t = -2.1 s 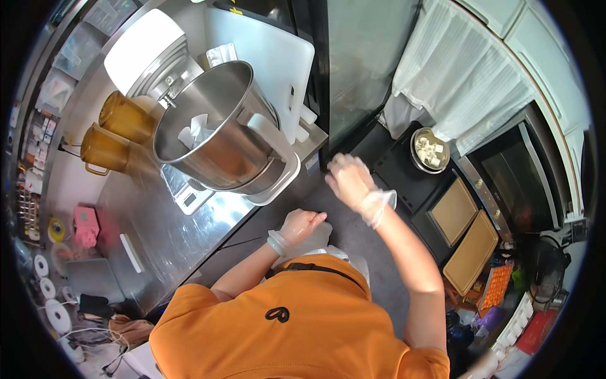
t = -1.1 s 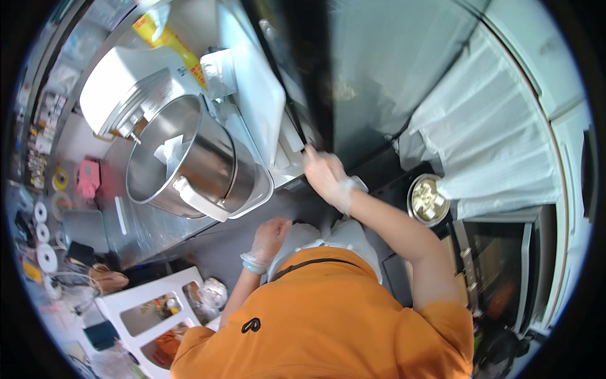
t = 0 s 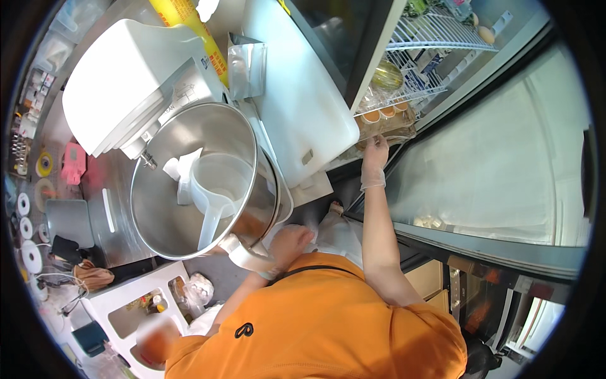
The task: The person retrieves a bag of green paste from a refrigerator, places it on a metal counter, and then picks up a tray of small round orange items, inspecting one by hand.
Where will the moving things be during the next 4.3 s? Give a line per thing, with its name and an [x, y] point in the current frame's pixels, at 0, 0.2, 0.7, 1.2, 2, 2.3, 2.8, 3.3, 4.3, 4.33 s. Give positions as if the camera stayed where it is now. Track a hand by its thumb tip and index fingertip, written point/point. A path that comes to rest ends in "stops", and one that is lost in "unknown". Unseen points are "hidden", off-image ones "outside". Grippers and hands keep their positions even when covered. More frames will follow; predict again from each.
left hand: [312, 236]/[308, 235] [308, 235]/[304, 235] [303, 229]/[300, 229] [298, 229]/[296, 231] [298, 232]/[295, 232] [298, 232]/[295, 231] [297, 233]/[293, 233] [296, 235]/[293, 235] [314, 235]/[313, 234] [315, 237]/[315, 236]
right hand: [367, 136]/[373, 135] [367, 140]/[373, 137] [374, 136]/[378, 135] [371, 134]/[368, 133] [369, 155]/[366, 156] [369, 154]/[366, 154] [369, 131]/[365, 129] [372, 138]/[367, 139] [358, 164]/[357, 167] [358, 164]/[357, 166]

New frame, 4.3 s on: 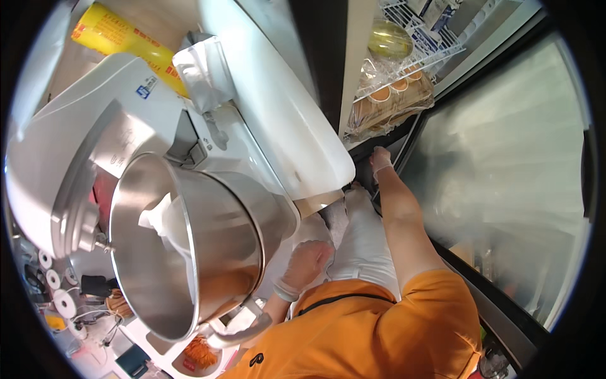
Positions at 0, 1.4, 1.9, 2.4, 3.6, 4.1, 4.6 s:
clear plastic bag of green paste: hidden hidden hidden hidden [369, 138] [362, 152] [368, 155]
left hand: [329, 250]/[329, 248] [342, 257]/[340, 256] [340, 261]/[338, 259] [343, 260]/[341, 259] [344, 263]/[343, 260] [344, 261]/[341, 260] [343, 257]/[339, 258]
right hand: [372, 145]/[373, 147] [368, 130]/[382, 130] [355, 122]/[370, 116] [365, 124]/[367, 126] [361, 129]/[359, 130] [367, 161]/[368, 158] [361, 153]/[364, 154]

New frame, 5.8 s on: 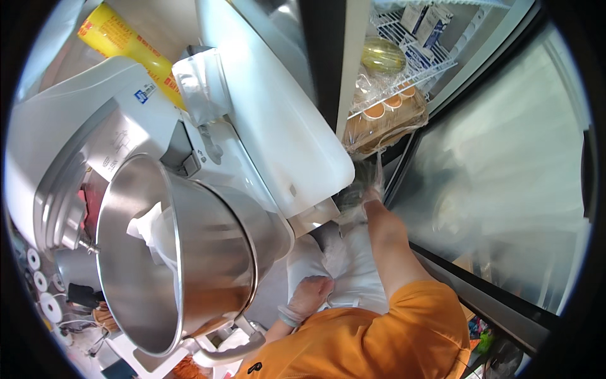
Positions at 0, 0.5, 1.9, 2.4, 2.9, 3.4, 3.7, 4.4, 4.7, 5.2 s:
clear plastic bag of green paste: [357, 187] [360, 191] [366, 187] [374, 183] [366, 204] [353, 228] [348, 237] [362, 301] [369, 320] [321, 351]
white digital kitchen scale: hidden hidden hidden hidden hidden hidden hidden [150, 239] [150, 239] [164, 208]
left hand: [331, 284]/[328, 284] [291, 295]/[289, 293] [291, 284]/[291, 284] [286, 307]/[284, 311] [276, 306]/[275, 307] [266, 305]/[265, 307] [255, 297]/[255, 296] [273, 315]/[271, 312] [232, 304]/[239, 303] [194, 224]/[203, 219]
right hand: [360, 195]/[365, 192] [362, 209]/[365, 204] [380, 183]/[373, 184] [369, 194]/[373, 193] [381, 208]/[377, 206] [364, 241]/[364, 243] [363, 256]/[357, 257] [375, 317]/[373, 317] [376, 339]/[380, 335] [338, 367]/[339, 368]

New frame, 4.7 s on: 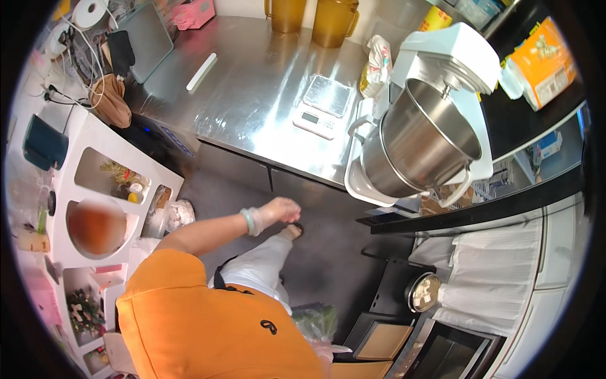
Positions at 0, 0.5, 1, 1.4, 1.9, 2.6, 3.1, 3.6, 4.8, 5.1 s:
clear plastic bag of green paste: [315, 324] [299, 312] [307, 169] [292, 141] [312, 108] [322, 133] [317, 148] [325, 144] [317, 147] [321, 152]
white digital kitchen scale: [323, 106] [327, 105] [328, 72] stops
left hand: [299, 207]/[299, 213] [322, 135]/[326, 140] [301, 127]/[308, 135] [263, 135]/[265, 143] [281, 104]/[286, 97] [326, 116]/[328, 104] [322, 111]/[320, 104] [325, 95]/[321, 90] [352, 79]/[350, 79] [354, 51]/[353, 54]
right hand: [310, 344]/[313, 344] [308, 335]/[308, 337] [332, 197]/[327, 200] [311, 132]/[310, 137] [320, 123]/[314, 136] [301, 210]/[306, 208] [276, 278]/[295, 276] [279, 287]/[296, 285] [275, 242]/[288, 246] [285, 256]/[297, 259]

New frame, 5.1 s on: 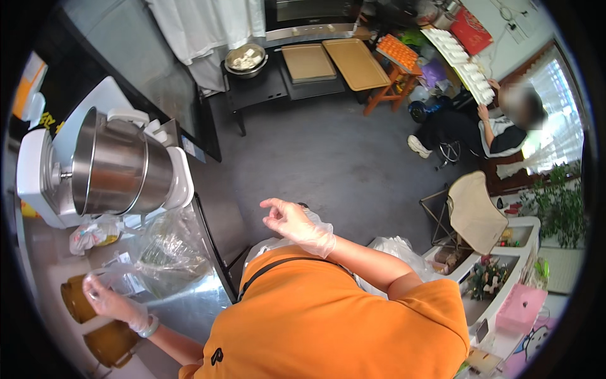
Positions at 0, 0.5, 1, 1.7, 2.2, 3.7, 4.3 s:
clear plastic bag of green paste: [170, 248] [137, 281] [151, 254] [169, 250] [170, 250] [172, 246] [166, 258]
left hand: [88, 277]/[91, 275] [110, 300]/[94, 298] [153, 304]/[144, 303] [142, 279]/[131, 273] [136, 273]/[134, 271] [144, 276]/[133, 269] [125, 271]/[124, 270]
right hand: [265, 219]/[263, 205] [262, 219]/[256, 213] [160, 276]/[145, 257] [273, 223]/[264, 216] [265, 213]/[262, 204] [168, 252]/[157, 241] [155, 242]/[155, 240]

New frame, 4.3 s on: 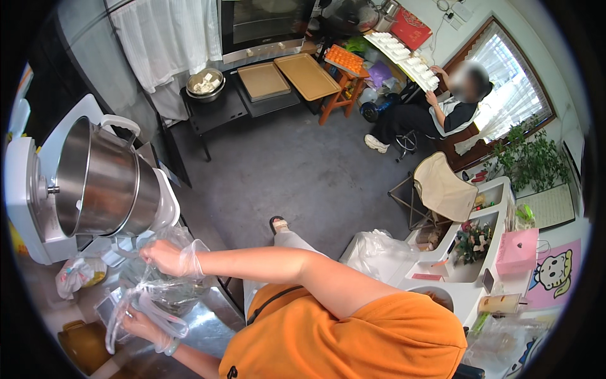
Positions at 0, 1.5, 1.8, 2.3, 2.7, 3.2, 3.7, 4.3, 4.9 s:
clear plastic bag of green paste: [166, 280] [164, 283] [171, 278] [169, 282] [168, 285] [151, 269] [169, 263] [180, 265] [176, 280]
left hand: [124, 304]/[122, 303] [164, 295]/[161, 292] [167, 285]/[153, 281] [170, 290]/[162, 288] [154, 344]/[156, 343] [140, 358]/[126, 366] [176, 285]/[167, 276] [205, 275]/[203, 280] [205, 318]/[188, 325]
right hand: [154, 262]/[153, 260] [190, 258]/[183, 261] [207, 232]/[198, 230] [204, 251]/[195, 254] [223, 230]/[220, 224] [219, 290]/[185, 286] [192, 275]/[179, 267] [238, 314]/[234, 318] [236, 267]/[231, 271]

